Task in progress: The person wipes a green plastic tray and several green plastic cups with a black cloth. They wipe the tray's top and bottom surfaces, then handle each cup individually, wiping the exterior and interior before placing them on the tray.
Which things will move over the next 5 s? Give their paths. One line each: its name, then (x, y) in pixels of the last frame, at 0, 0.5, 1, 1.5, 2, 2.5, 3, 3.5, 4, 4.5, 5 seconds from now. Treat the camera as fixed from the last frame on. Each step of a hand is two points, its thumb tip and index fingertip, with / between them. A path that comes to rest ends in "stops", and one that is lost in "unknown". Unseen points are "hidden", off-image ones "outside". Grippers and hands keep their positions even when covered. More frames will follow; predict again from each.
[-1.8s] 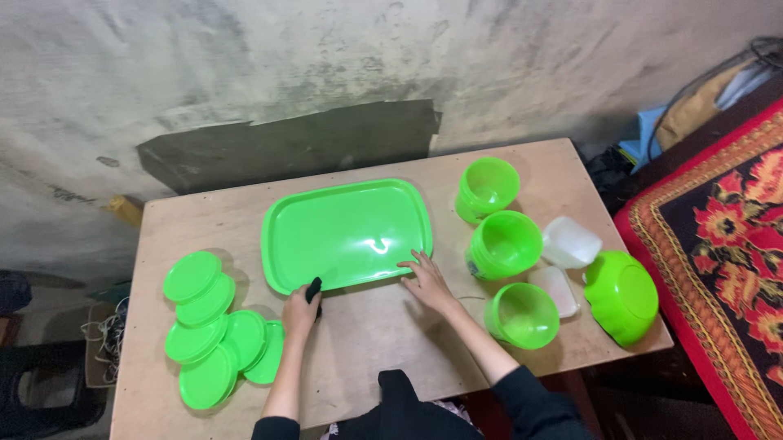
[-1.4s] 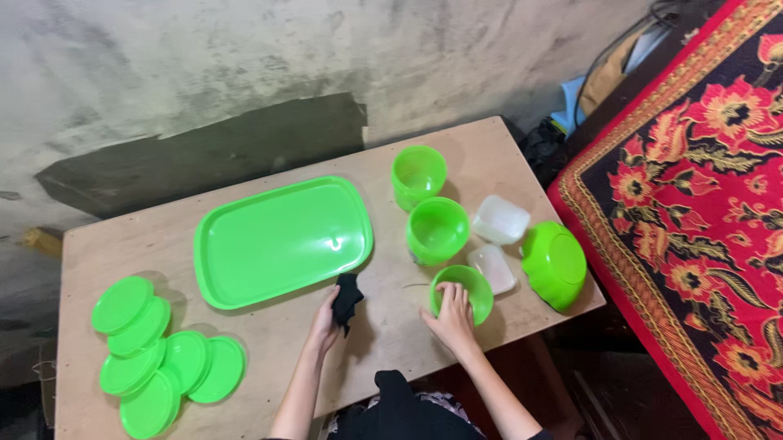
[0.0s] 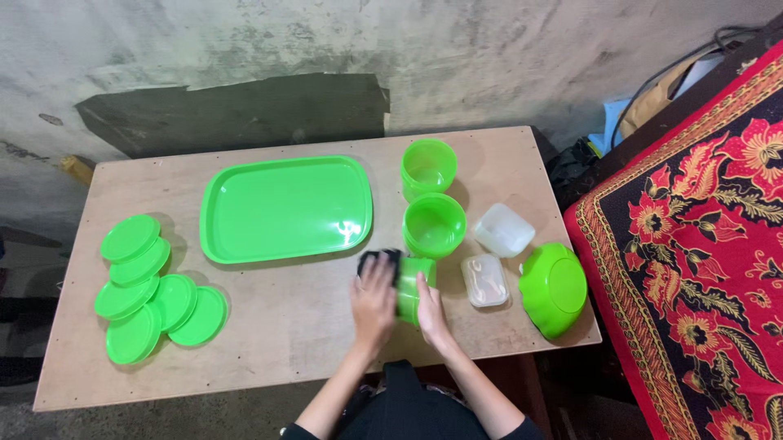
black cloth: (379, 263) (391, 274) (362, 277) (331, 284) (284, 286) (282, 290) (260, 275) (265, 285) (262, 278) (242, 272) (258, 270)
green plastic cup with printed picture: (407, 290) (412, 290) (391, 288) (358, 292) (331, 290) (303, 282) (296, 284) (289, 278) (286, 286) (279, 285) (270, 289)
left hand: (396, 289)/(394, 263) (398, 294)/(400, 271) (367, 292)/(365, 272) (328, 305)/(323, 286) (287, 305)/(289, 288) (289, 315)/(293, 301) (269, 296)/(272, 275) (268, 302)/(270, 282) (260, 302)/(264, 279) (248, 286)/(251, 261) (247, 275)/(270, 262)
right hand: (422, 276)/(405, 281) (425, 271)/(405, 271) (405, 274)/(395, 287) (385, 269)/(372, 269) (355, 270)/(344, 271) (321, 273)/(327, 291) (310, 267)/(322, 290) (294, 265)/(307, 282) (290, 266)/(304, 285) (286, 266)/(300, 284) (282, 282)/(286, 273)

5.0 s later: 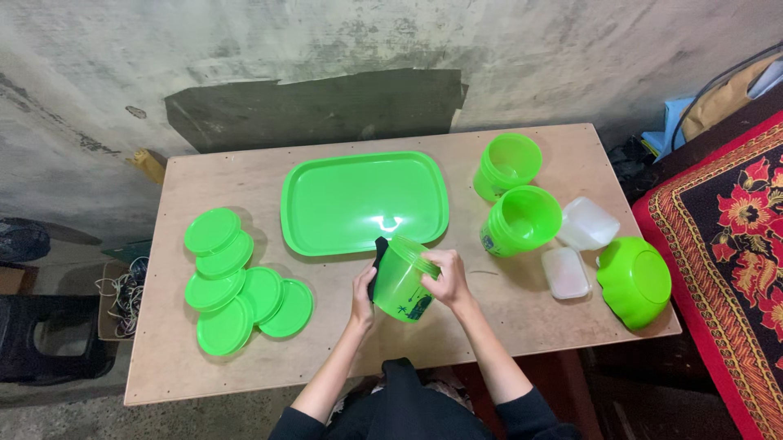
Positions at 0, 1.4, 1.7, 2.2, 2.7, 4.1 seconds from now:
black cloth: (378, 262) (380, 263) (374, 259) (422, 272) (407, 274) (402, 260)
green plastic cup with printed picture: (405, 280) (411, 274) (407, 267) (424, 261) (422, 267) (413, 266)
left hand: (371, 267)/(386, 254) (377, 271)/(379, 254) (363, 269)/(375, 265) (419, 297)/(426, 271) (409, 292)/(413, 265) (401, 279)/(412, 258)
right hand: (421, 273)/(422, 264) (423, 265)/(430, 261) (427, 262)/(460, 227) (445, 255)/(431, 247) (427, 258)/(424, 249) (437, 266)/(421, 260)

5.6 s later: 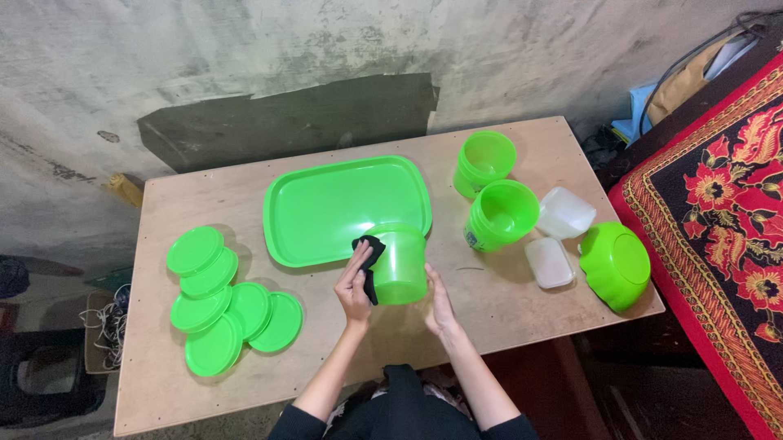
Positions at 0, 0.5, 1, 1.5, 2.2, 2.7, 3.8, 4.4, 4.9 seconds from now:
black cloth: (368, 260) (421, 267) (442, 260) (443, 264) (437, 258) (423, 254) (419, 272) (402, 268) (458, 251)
green plastic cup with printed picture: (396, 264) (425, 265) (450, 260) (443, 246) (434, 251) (439, 268) (443, 265) (434, 259) (445, 253)
left hand: (366, 270)/(373, 249) (424, 285)/(430, 265) (444, 276)/(441, 251) (445, 277)/(435, 251) (441, 274)/(444, 250) (411, 248)/(415, 237) (404, 248)/(410, 267) (386, 242)/(395, 262) (447, 259)/(447, 244)
right hand: (430, 268)/(413, 265) (448, 268)/(444, 254) (456, 269)/(475, 244) (472, 259)/(446, 255) (448, 264)/(448, 245) (453, 273)/(445, 256) (470, 261)/(444, 269) (433, 291)/(473, 242) (447, 286)/(475, 236)

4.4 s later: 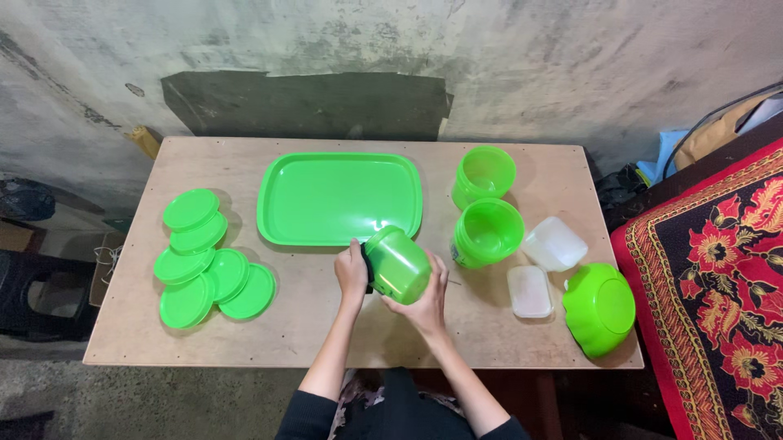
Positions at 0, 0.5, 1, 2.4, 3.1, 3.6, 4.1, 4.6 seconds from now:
black cloth: (367, 266) (412, 259) (389, 243) (411, 258) (403, 245) (403, 253) (386, 245) (391, 244)
left hand: (355, 238)/(363, 259) (397, 266)/(404, 251) (385, 253)/(388, 240) (406, 270)/(415, 259) (398, 263)/(405, 251) (397, 262)/(408, 253) (385, 267)/(396, 259) (391, 266)/(403, 258)
right hand: (386, 295)/(434, 255) (398, 293)/(441, 249) (399, 301)/(425, 242) (393, 278)/(432, 242) (389, 284)/(431, 241) (383, 282)/(422, 241) (380, 280)/(422, 243) (376, 280)/(419, 243)

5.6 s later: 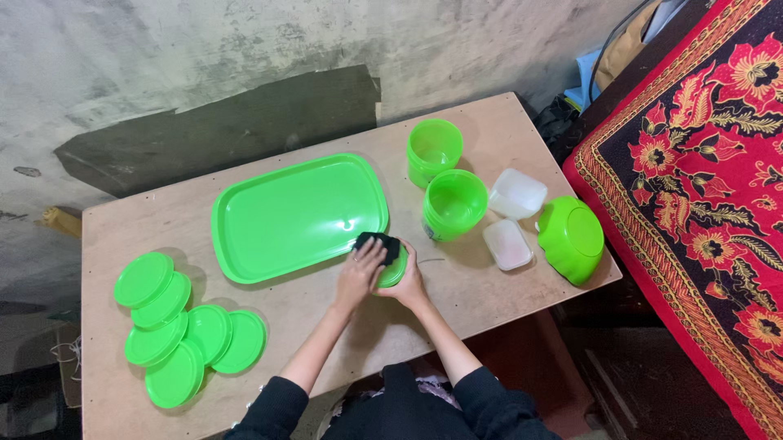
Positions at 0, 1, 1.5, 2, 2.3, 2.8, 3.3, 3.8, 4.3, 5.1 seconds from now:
black cloth: (378, 248) (382, 256) (386, 253) (393, 269) (384, 264) (379, 267) (382, 261) (380, 255) (397, 269) (383, 268)
green plastic cup with printed picture: (385, 263) (382, 263) (383, 262) (383, 263) (382, 265) (398, 274) (403, 282) (406, 272) (405, 278) (410, 269)
left hand: (385, 272)/(388, 256) (385, 276)/(387, 259) (393, 281)/(391, 253) (393, 284)/(392, 259) (380, 278)/(383, 262) (376, 288)/(374, 264) (380, 282)/(376, 258) (380, 278)/(382, 251) (390, 290)/(396, 254) (376, 295)/(382, 269)
right hand: (372, 290)/(402, 240) (376, 283)/(402, 241) (378, 286)/(402, 246) (381, 278)/(403, 240) (375, 290)/(402, 243) (402, 267)/(413, 248) (410, 265)/(419, 253) (426, 271)/(413, 261) (411, 274)/(417, 256) (426, 263)/(421, 258)

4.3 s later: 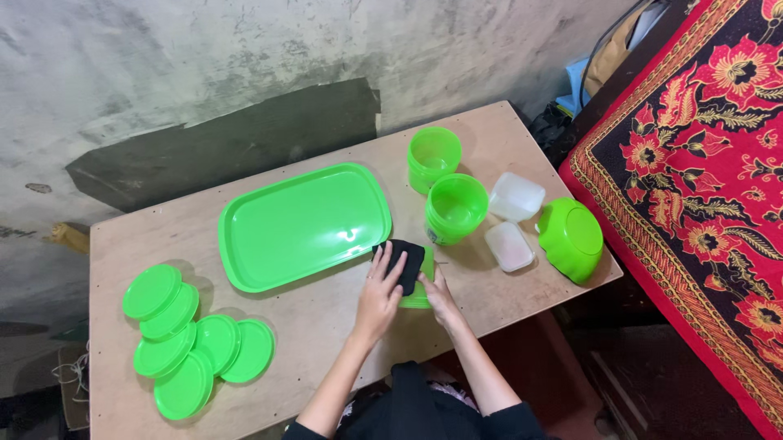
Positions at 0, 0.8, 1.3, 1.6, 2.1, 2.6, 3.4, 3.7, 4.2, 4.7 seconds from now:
black cloth: (401, 264) (388, 263) (403, 282) (377, 273) (375, 277) (373, 261) (403, 256) (400, 260) (425, 282) (381, 266)
green plastic cup with printed picture: (409, 276) (413, 267) (401, 259) (400, 255) (408, 264) (416, 258) (414, 268) (412, 262) (406, 256) (409, 255)
left hand: (395, 285)/(399, 250) (381, 291)/(386, 264) (401, 291)/(404, 275) (373, 270)/(381, 260) (375, 265)/(383, 266) (363, 251)/(374, 252) (409, 276)/(415, 255) (401, 281)/(409, 260) (411, 291)/(423, 273) (385, 278)/(379, 252)
right hand: (415, 271)/(420, 255) (429, 260)/(423, 256) (425, 266)/(409, 263) (420, 274)/(407, 264) (422, 279)/(421, 253) (421, 285)/(448, 241) (404, 300)/(446, 251) (404, 295)/(449, 250) (439, 275)/(411, 269) (425, 276)/(404, 267)

